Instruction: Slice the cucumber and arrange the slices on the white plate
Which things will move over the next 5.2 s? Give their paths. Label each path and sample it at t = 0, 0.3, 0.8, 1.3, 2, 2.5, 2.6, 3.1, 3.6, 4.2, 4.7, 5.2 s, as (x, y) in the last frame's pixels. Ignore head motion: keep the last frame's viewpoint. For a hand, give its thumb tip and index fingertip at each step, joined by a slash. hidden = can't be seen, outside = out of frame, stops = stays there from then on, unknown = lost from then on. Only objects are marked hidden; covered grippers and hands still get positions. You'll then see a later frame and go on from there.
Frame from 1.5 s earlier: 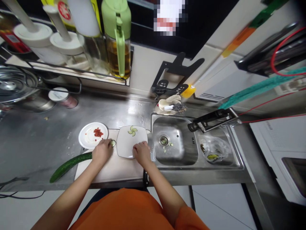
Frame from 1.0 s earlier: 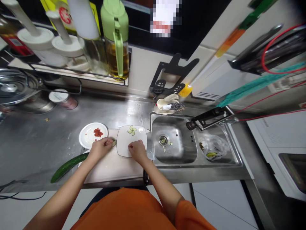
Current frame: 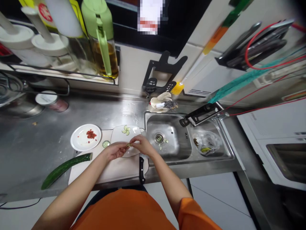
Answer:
thin cucumber slice: (129, 144) (133, 142) (136, 139) stops
thin cucumber slice: hidden hidden hidden hidden hidden hidden hidden (107, 143) (107, 143) (112, 145) (125, 149) (131, 149)
left hand: (129, 144)/(129, 144) (131, 141)/(129, 141) (133, 140)/(133, 140) (134, 140)/(133, 141) (133, 140)/(133, 142) (127, 140)/(127, 138) (118, 141)/(118, 138) (105, 144)/(106, 143) (105, 145)/(105, 143) (110, 146)/(110, 146) (124, 145)/(123, 148) (130, 147)/(130, 146)
right hand: (130, 143)/(130, 144) (137, 140)/(135, 141) (139, 136)/(138, 137) (139, 136)/(139, 137) (141, 146)/(139, 138) (139, 146)/(139, 139) (139, 147)/(139, 140) (133, 153)/(132, 147) (133, 153)/(131, 148) (122, 149)/(120, 145) (127, 147)/(126, 148) (134, 149)/(132, 150)

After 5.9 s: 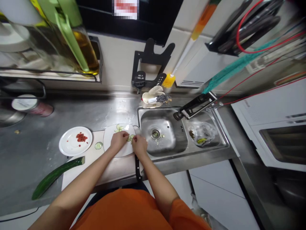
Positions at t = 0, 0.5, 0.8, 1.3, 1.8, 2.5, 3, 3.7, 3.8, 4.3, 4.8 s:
thin cucumber slice: hidden hidden hidden hidden (100, 145) (99, 145) (113, 148) (119, 147) stops
left hand: (128, 136)/(128, 136) (129, 135)/(129, 136) (128, 135)/(129, 135) (129, 135)/(129, 136) (96, 144)/(96, 142) (97, 147)/(97, 147) (111, 149)/(111, 148) (117, 145)/(117, 143) stops
right hand: (135, 139)/(133, 139) (134, 138)/(133, 138) (134, 139)/(133, 138) (134, 138)/(133, 139) (132, 146)/(131, 147) (124, 151)/(123, 152) (116, 146)/(114, 147) (123, 148)/(121, 147) (124, 150)/(123, 146) (123, 150)/(123, 146) (122, 156)/(121, 156)

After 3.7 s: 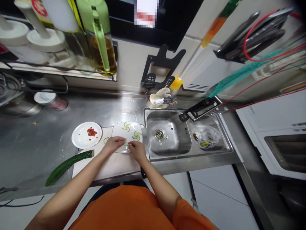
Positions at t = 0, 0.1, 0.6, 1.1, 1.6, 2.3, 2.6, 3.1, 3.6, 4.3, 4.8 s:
thin cucumber slice: hidden hidden hidden hidden hidden (107, 140) (107, 141) (109, 140) (121, 144) (124, 143) (126, 146)
left hand: (125, 141)/(125, 140) (125, 141)/(125, 141) (124, 142)/(126, 143) (124, 142)/(126, 141) (124, 143)/(125, 144) (104, 142)/(103, 140) (105, 142)/(104, 141) (108, 142)/(106, 142) (121, 144)/(119, 143) (123, 144)/(123, 141) (122, 148)/(123, 147)
right hand: (131, 145)/(128, 143) (131, 146)/(130, 143) (130, 147)/(130, 143) (129, 152)/(128, 152) (129, 154)/(128, 154) (131, 153)/(130, 152) (131, 154)/(129, 152) (130, 153)/(128, 152) (124, 142)/(122, 141) (127, 141)/(126, 142) (129, 142)/(129, 144)

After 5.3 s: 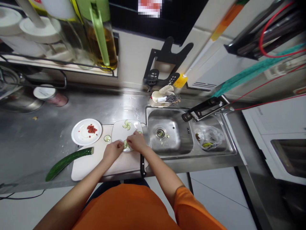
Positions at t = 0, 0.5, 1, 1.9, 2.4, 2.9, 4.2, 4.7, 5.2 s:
thin cucumber slice: hidden hidden hidden (108, 137) (108, 138) (114, 140) (116, 136) stops
left hand: (123, 146)/(123, 146) (123, 146)/(123, 144) (123, 146)/(124, 147) (106, 138)/(107, 136) (105, 138)/(106, 136) (114, 140)/(114, 136) (115, 137)/(114, 137) (112, 136)/(113, 137) (112, 137)/(112, 137)
right hand: (129, 140)/(129, 143) (128, 140)/(128, 142) (128, 141)/(129, 143) (131, 145)/(131, 146) (130, 145)/(130, 146) (122, 141)/(121, 138) (121, 133)/(121, 134) (120, 131)/(120, 133) (121, 134)/(121, 134)

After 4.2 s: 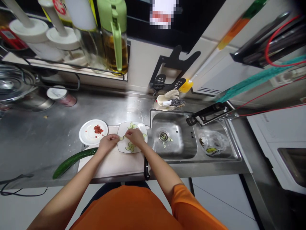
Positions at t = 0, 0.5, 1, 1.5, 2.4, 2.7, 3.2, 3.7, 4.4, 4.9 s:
thin cucumber slice: hidden hidden hidden hidden (113, 139) (112, 139) (115, 141) (117, 140) (122, 137) (124, 136)
left hand: (120, 139)/(119, 139) (118, 138)/(118, 138) (118, 138)/(118, 138) (118, 138)/(118, 138) (110, 139)/(111, 139) (109, 139)/(110, 140) (113, 141)/(112, 141) (116, 138)/(116, 140) (120, 136)/(120, 135) (119, 134)/(121, 132)
right hand: (127, 135)/(126, 135) (126, 133)/(125, 135) (126, 135)/(125, 136) (128, 138)/(125, 138) (129, 140)/(124, 137) (128, 143)/(125, 142) (124, 142)/(122, 139) (121, 140)/(120, 142) (126, 139)/(125, 137) (127, 138)/(127, 137)

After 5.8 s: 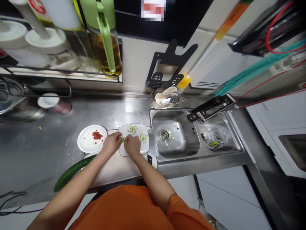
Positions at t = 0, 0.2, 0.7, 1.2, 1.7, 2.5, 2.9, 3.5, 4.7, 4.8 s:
small red garnish piece: hidden hidden hidden hidden (96, 144) (123, 143) (124, 142) stops
left hand: (120, 137)/(122, 135) (120, 137)/(121, 135) (120, 137)/(121, 135) (98, 141)/(98, 141) (95, 144)/(94, 144) (123, 141)/(123, 142) (123, 141)/(123, 142) (122, 140)/(122, 141) stops
right hand: (127, 139)/(126, 140) (127, 139)/(126, 140) (127, 139)/(126, 142) (131, 144)/(128, 146) (131, 148)/(128, 150) (125, 143)/(125, 144) stops

